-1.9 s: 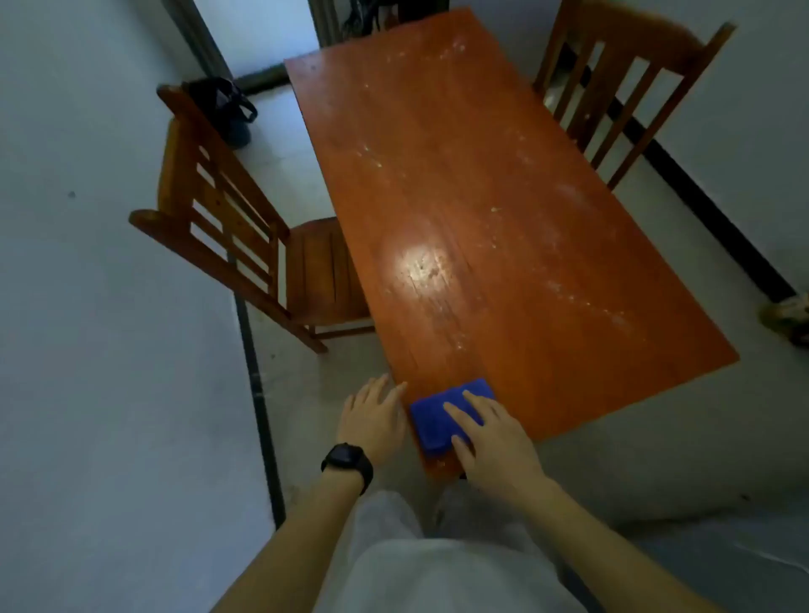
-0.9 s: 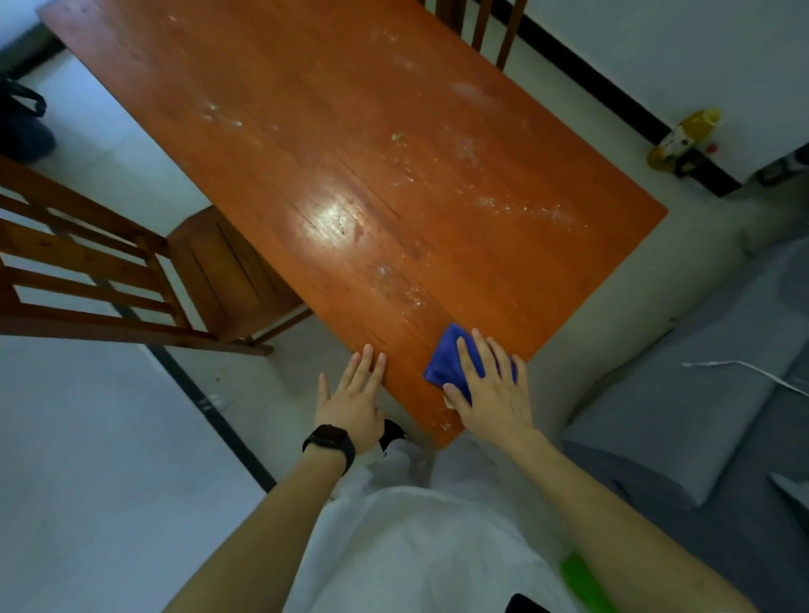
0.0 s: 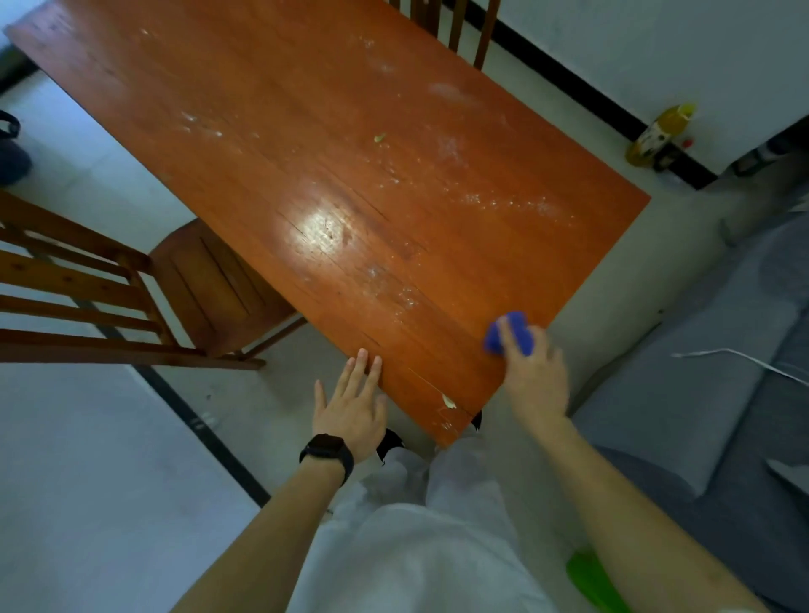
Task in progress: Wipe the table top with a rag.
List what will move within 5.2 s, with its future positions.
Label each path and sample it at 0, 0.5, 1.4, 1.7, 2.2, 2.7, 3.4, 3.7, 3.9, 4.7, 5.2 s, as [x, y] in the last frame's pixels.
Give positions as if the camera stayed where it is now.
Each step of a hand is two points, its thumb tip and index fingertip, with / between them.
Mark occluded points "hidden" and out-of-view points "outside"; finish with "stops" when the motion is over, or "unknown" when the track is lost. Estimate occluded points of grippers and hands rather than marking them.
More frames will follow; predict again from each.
blue rag: [508, 335] [463, 336] [515, 257] [592, 214] [571, 220] [513, 271] [550, 238] [615, 180] [540, 285] [454, 386] [453, 428]
left hand: [384, 390]/[375, 353] [384, 390]/[367, 357] [434, 346]/[381, 342] [513, 318]/[477, 294] [510, 316]/[475, 300] [504, 318]/[471, 302] [502, 319]/[472, 301] [506, 322]/[474, 302] [506, 320]/[474, 303] [445, 471]/[412, 428] [435, 500]/[412, 440]
right hand: [513, 366]/[508, 317] [484, 369]/[456, 326] [527, 280]/[511, 246] [608, 241]/[592, 203] [590, 243]/[568, 209] [539, 296]/[509, 266] [565, 262]/[549, 232] [613, 199]/[618, 166] [568, 316]/[537, 278] [479, 382]/[438, 366] [472, 423]/[434, 408]

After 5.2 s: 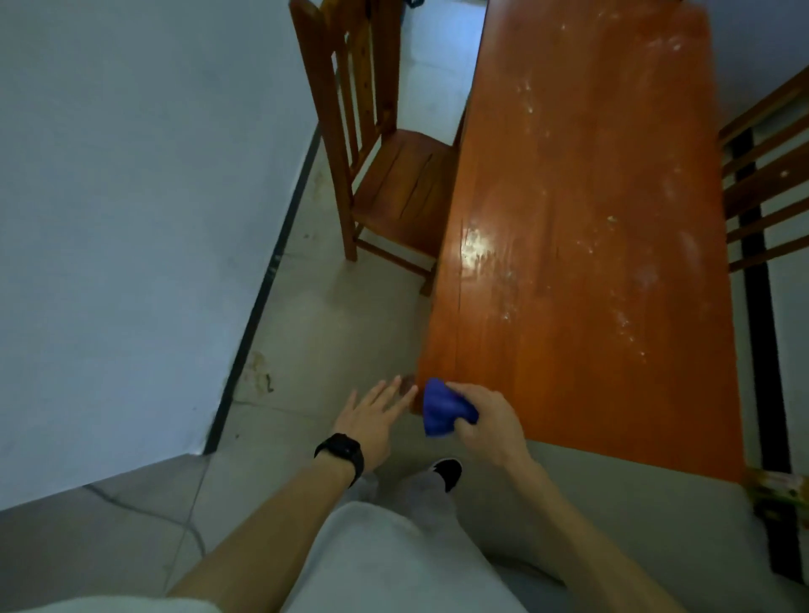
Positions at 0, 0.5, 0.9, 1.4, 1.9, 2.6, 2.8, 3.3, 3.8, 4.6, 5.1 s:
blue rag: [445, 407] [456, 416] [435, 311] [577, 304] [696, 332] [712, 369] [659, 381] [712, 354] [744, 314] [633, 314] [525, 274]
left hand: [375, 430]/[412, 381] [400, 400]/[406, 354] [426, 361]/[423, 328] [479, 349]/[471, 311] [512, 359]/[488, 313] [589, 367]/[579, 322] [636, 382]/[624, 339] [659, 399]/[628, 342] [654, 394]/[627, 341] [620, 369]/[579, 364] [541, 352]/[503, 357]
right hand: [461, 419]/[449, 382] [472, 433]/[455, 392] [446, 335]/[436, 296] [578, 335]/[586, 295] [681, 356]/[703, 328] [705, 407]/[718, 362] [666, 417]/[661, 369] [723, 385]/[718, 341] [755, 342]/[751, 303] [657, 318]/[628, 304] [547, 275]/[517, 262]

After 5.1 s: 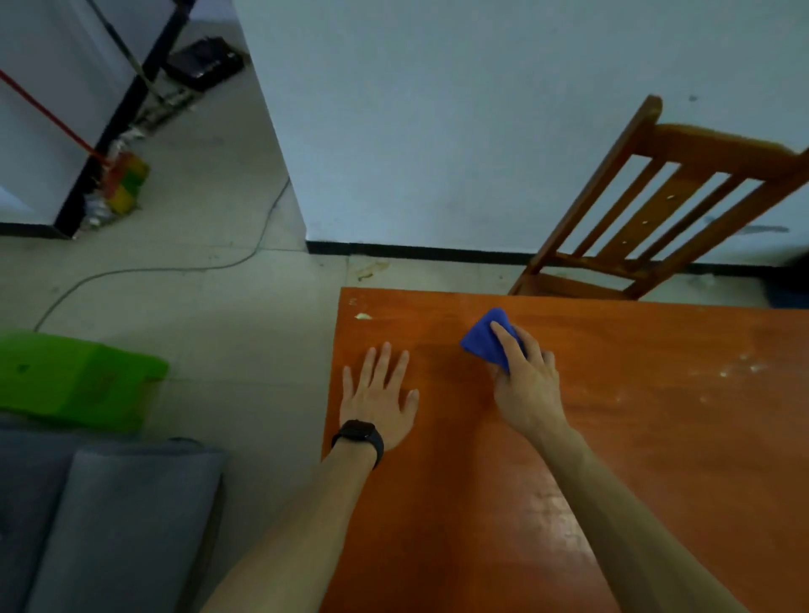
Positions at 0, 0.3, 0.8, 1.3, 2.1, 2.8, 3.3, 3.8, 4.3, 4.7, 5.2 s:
blue rag: [492, 339] [481, 283] [483, 286] [478, 422] [491, 350] [510, 425] [458, 546] outside outside outside outside
left hand: [414, 385]/[401, 346] [417, 386]/[401, 349] [422, 388]/[408, 350] [414, 388]/[402, 352] [414, 388]/[401, 353] [409, 530]/[401, 483] [407, 522]/[403, 476] outside/[348, 568] outside/[348, 565] outside/[433, 565] outside/[434, 561]
right hand: [501, 369]/[500, 323] [498, 309]/[499, 265] [503, 303]/[494, 268] [482, 436]/[473, 402] [500, 357]/[497, 325] [518, 435]/[521, 405] [466, 560]/[475, 523] outside outside outside outside

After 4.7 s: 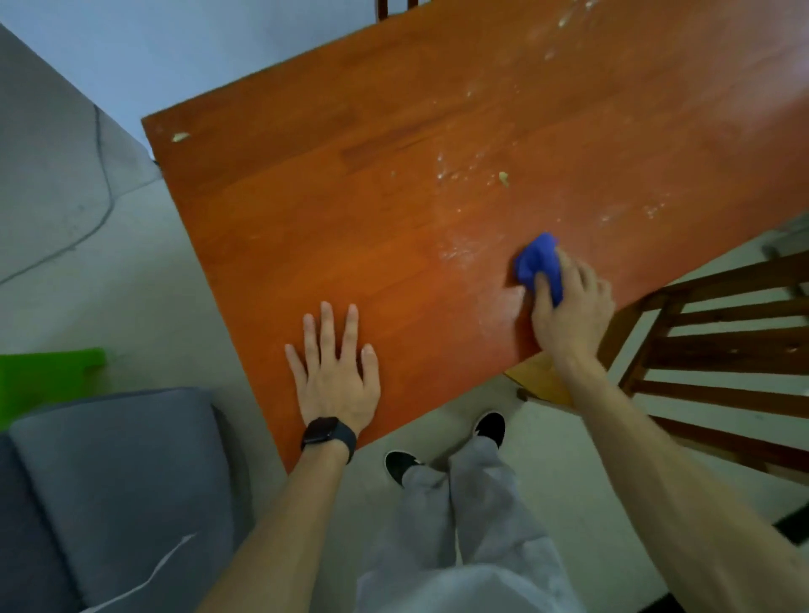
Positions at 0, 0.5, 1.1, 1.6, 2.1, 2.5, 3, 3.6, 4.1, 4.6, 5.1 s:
blue rag: [538, 265] [475, 288] [427, 106] [442, 326] [440, 370] [434, 300] [438, 355] [421, 396] [427, 317] [474, 222] [417, 4]
left hand: [363, 346]/[344, 308] [361, 341]/[344, 306] [356, 302]/[326, 286] [359, 290]/[320, 270] [359, 293]/[319, 272] [360, 292]/[321, 271] [377, 323]/[335, 290] [363, 358]/[341, 319] [361, 345]/[340, 314] [399, 208]/[369, 187] [404, 147]/[370, 123]
right hand: [547, 273]/[561, 251] [486, 302]/[490, 272] [436, 105]/[426, 88] [460, 324]/[430, 312] [458, 362]/[426, 351] [451, 304]/[432, 282] [456, 363]/[436, 341] [421, 385]/[398, 380] [436, 314]/[413, 299] [475, 218]/[455, 207] outside

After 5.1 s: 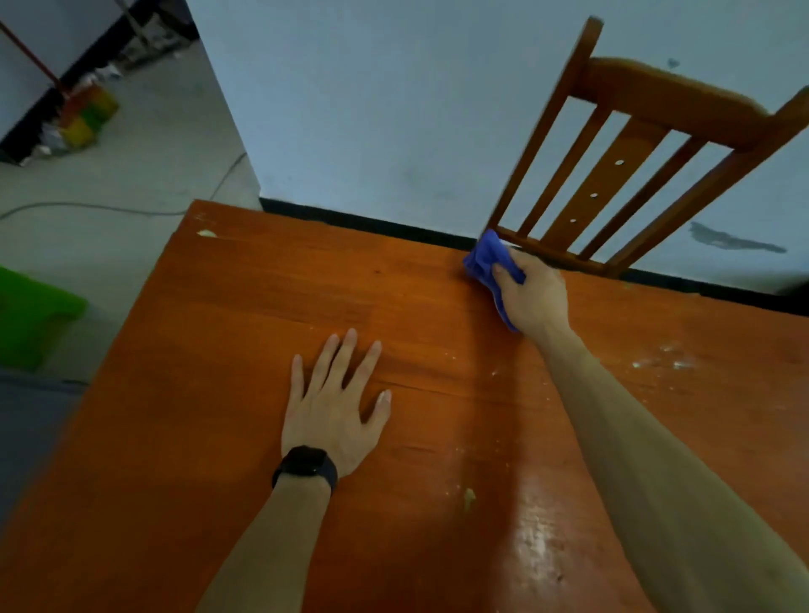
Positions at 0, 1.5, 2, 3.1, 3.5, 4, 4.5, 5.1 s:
blue rag: [492, 268] [432, 524] outside outside outside hidden hidden outside
left hand: [385, 389]/[373, 340] [383, 390]/[371, 343] [384, 392]/[374, 345] [278, 606]/[301, 543] outside outside unknown
right hand: [497, 261]/[490, 259] [459, 539]/[434, 487] outside/[360, 602] outside outside unknown

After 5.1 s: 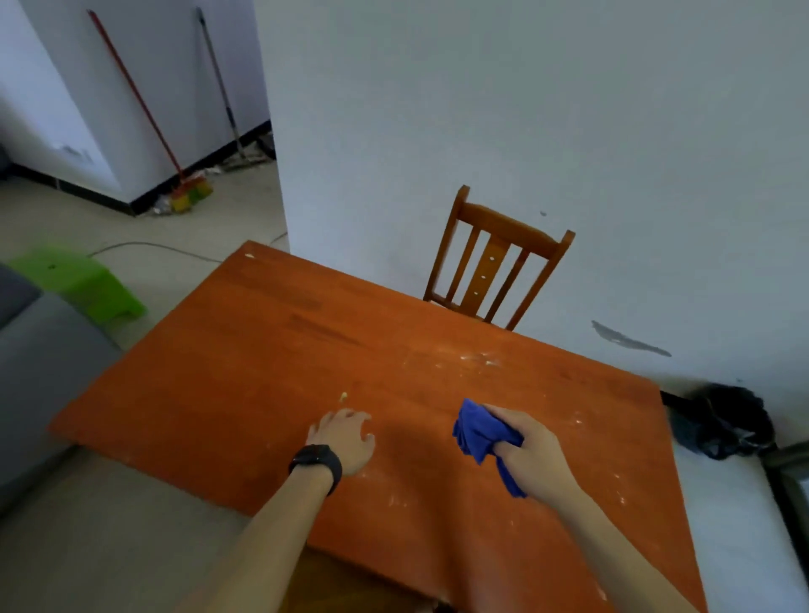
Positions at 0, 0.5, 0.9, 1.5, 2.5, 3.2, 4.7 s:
blue rag: [484, 437] [459, 305] [408, 368] [418, 372] [408, 429] [378, 457] [413, 555]
left hand: [375, 432]/[373, 415] [390, 390]/[369, 369] [389, 387]/[369, 366] [387, 388]/[367, 367] [285, 459]/[257, 453] [281, 465]/[257, 454] [325, 541]/[283, 536]
right hand: [499, 443]/[476, 411] [466, 310]/[457, 298] [424, 371]/[403, 358] [426, 364]/[408, 363] [417, 422]/[397, 426] [386, 445]/[365, 453] [431, 543]/[403, 555]

